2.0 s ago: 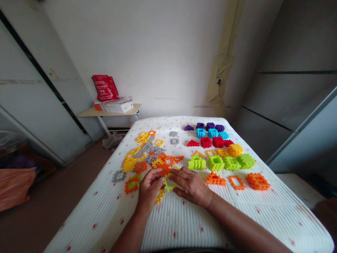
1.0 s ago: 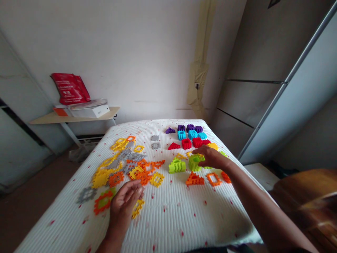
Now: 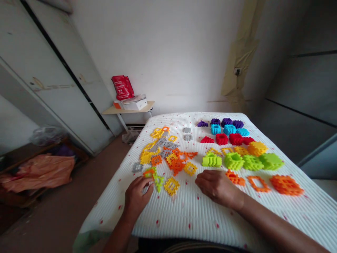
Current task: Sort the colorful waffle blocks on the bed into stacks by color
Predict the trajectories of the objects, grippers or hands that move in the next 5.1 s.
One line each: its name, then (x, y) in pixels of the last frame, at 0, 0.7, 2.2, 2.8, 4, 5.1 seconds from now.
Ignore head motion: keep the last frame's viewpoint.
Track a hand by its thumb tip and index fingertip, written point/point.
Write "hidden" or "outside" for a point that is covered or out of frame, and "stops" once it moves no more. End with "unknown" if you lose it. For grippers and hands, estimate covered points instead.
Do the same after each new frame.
green triangle block: (158, 182) (155, 173) (212, 156) stops
green square waffle block: (152, 173) (152, 173) (152, 173) (152, 173) (152, 173) (156, 156)
orange square frame block: (149, 173) (149, 173) (149, 173) (149, 173) (149, 173) (153, 160)
left hand: (150, 183)/(153, 180) (153, 181)/(156, 174) (183, 176)/(187, 174) (182, 176)/(187, 174) (181, 175)/(186, 174) (156, 163)/(151, 153)

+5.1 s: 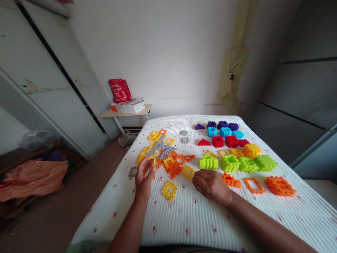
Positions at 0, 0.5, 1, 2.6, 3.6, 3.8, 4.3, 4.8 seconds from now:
green square waffle block: (153, 160) (162, 162) (182, 178) (253, 160) (247, 160) stops
orange square frame block: (150, 164) (160, 169) (177, 183) (160, 167) (154, 169) (153, 171) (163, 173) (175, 173)
left hand: (153, 167)/(148, 157) (155, 158)/(161, 158) (178, 170)/(181, 166) (163, 166)/(157, 159) (149, 163)/(149, 158) (149, 165)/(149, 159) (162, 167)/(161, 163) (172, 174)/(171, 167)
right hand: (195, 182)/(194, 185) (195, 182)/(193, 183) (186, 188)/(183, 174) (254, 166)/(246, 153) unknown

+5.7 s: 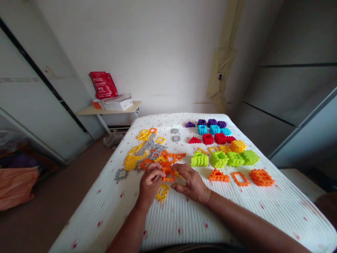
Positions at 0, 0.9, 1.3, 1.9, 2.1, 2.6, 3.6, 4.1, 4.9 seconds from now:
orange square frame block: (167, 173) (243, 174) (242, 177) (240, 177) stops
orange square waffle block: (165, 168) (165, 168) (165, 168) (165, 168) (165, 168) (166, 167) (185, 172) (211, 177) (266, 174)
left hand: (161, 176)/(164, 178) (160, 173)/(161, 171) (160, 173)/(160, 171) (158, 172)/(159, 172) (157, 172)/(160, 171) (164, 175)/(165, 171) (181, 172)/(180, 175) (187, 175)/(186, 173) (155, 168)/(153, 169)
right hand: (173, 187)/(172, 169) (245, 179)/(234, 165) (250, 183)/(233, 171) (241, 180)/(231, 173) (243, 182)/(232, 172) (213, 202)/(207, 202) (195, 186)/(192, 167) (215, 184)/(207, 167) (275, 181)/(256, 165)

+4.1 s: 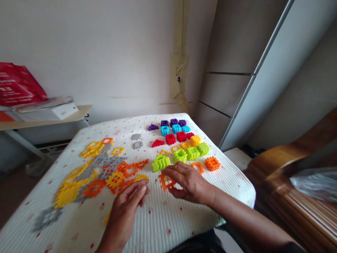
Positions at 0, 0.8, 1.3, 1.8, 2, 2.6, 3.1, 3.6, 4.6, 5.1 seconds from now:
orange square waffle block: (168, 181) (215, 161) (212, 163) stops
left hand: (144, 187)/(145, 184) (102, 191)/(102, 193) (102, 192)/(102, 190) (120, 178)/(123, 170) (129, 176)/(129, 168) (125, 174)/(126, 165) (124, 173)/(123, 164) (121, 173)/(125, 173) (121, 172)/(124, 174) (125, 178)/(125, 178)
right hand: (172, 187)/(163, 172) (220, 165)/(207, 155) (215, 164)/(207, 156) (145, 219)/(149, 222) (136, 223)/(143, 222) (137, 220)/(144, 219) (137, 220)/(143, 220) (136, 220)/(143, 220) (136, 220)/(144, 220) (141, 190)/(134, 184)

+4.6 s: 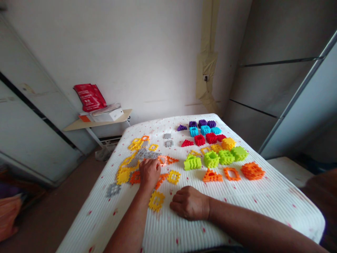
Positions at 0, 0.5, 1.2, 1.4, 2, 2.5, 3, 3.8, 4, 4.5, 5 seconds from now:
orange square frame block: (162, 161) (165, 164) (191, 178) (226, 172) (232, 172) stops
orange triangle block: hidden hidden (157, 163) (157, 163) (157, 163) (157, 163) (157, 163) (157, 161) (158, 167) (172, 173) (178, 176)
left hand: (158, 166)/(160, 167) (162, 171)/(161, 170) (164, 178)/(164, 170) (163, 177)/(163, 173) (165, 178)/(166, 176) (153, 172)/(156, 170) (158, 167)/(156, 162) (154, 165)/(155, 161) (159, 168)/(160, 165) (169, 175)/(170, 174) (176, 181)/(178, 178)
right hand: (173, 209)/(179, 211) (176, 183)/(171, 177) (196, 183)/(187, 171) (230, 177)/(217, 166) (240, 177)/(225, 168) (234, 176)/(223, 169) (175, 204)/(180, 207) (171, 200)/(174, 202) (172, 199)/(174, 201) (182, 176)/(179, 172) (185, 178)/(182, 172)

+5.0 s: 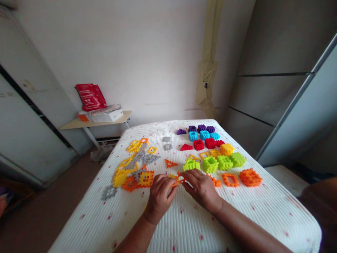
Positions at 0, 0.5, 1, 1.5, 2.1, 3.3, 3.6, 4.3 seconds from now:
orange triangle block: (177, 180) (212, 176) (211, 179) stops
orange triangle block: (170, 164) (170, 164) (170, 164) (170, 164) (169, 163) (176, 196) (178, 198) (212, 179)
left hand: (175, 185)/(178, 182) (172, 184)/(175, 182) (172, 183)/(175, 182) (166, 173)/(168, 171) (168, 166)/(169, 167) (177, 189)/(174, 170) (177, 189)/(176, 170) (171, 179)/(171, 170)
right hand: (184, 182)/(181, 176) (218, 176)/(215, 172) (214, 181)/(212, 179) (216, 182)/(213, 180) (218, 183)/(214, 183) (183, 189)/(178, 188) (188, 194)/(187, 197) (218, 179)/(217, 182)

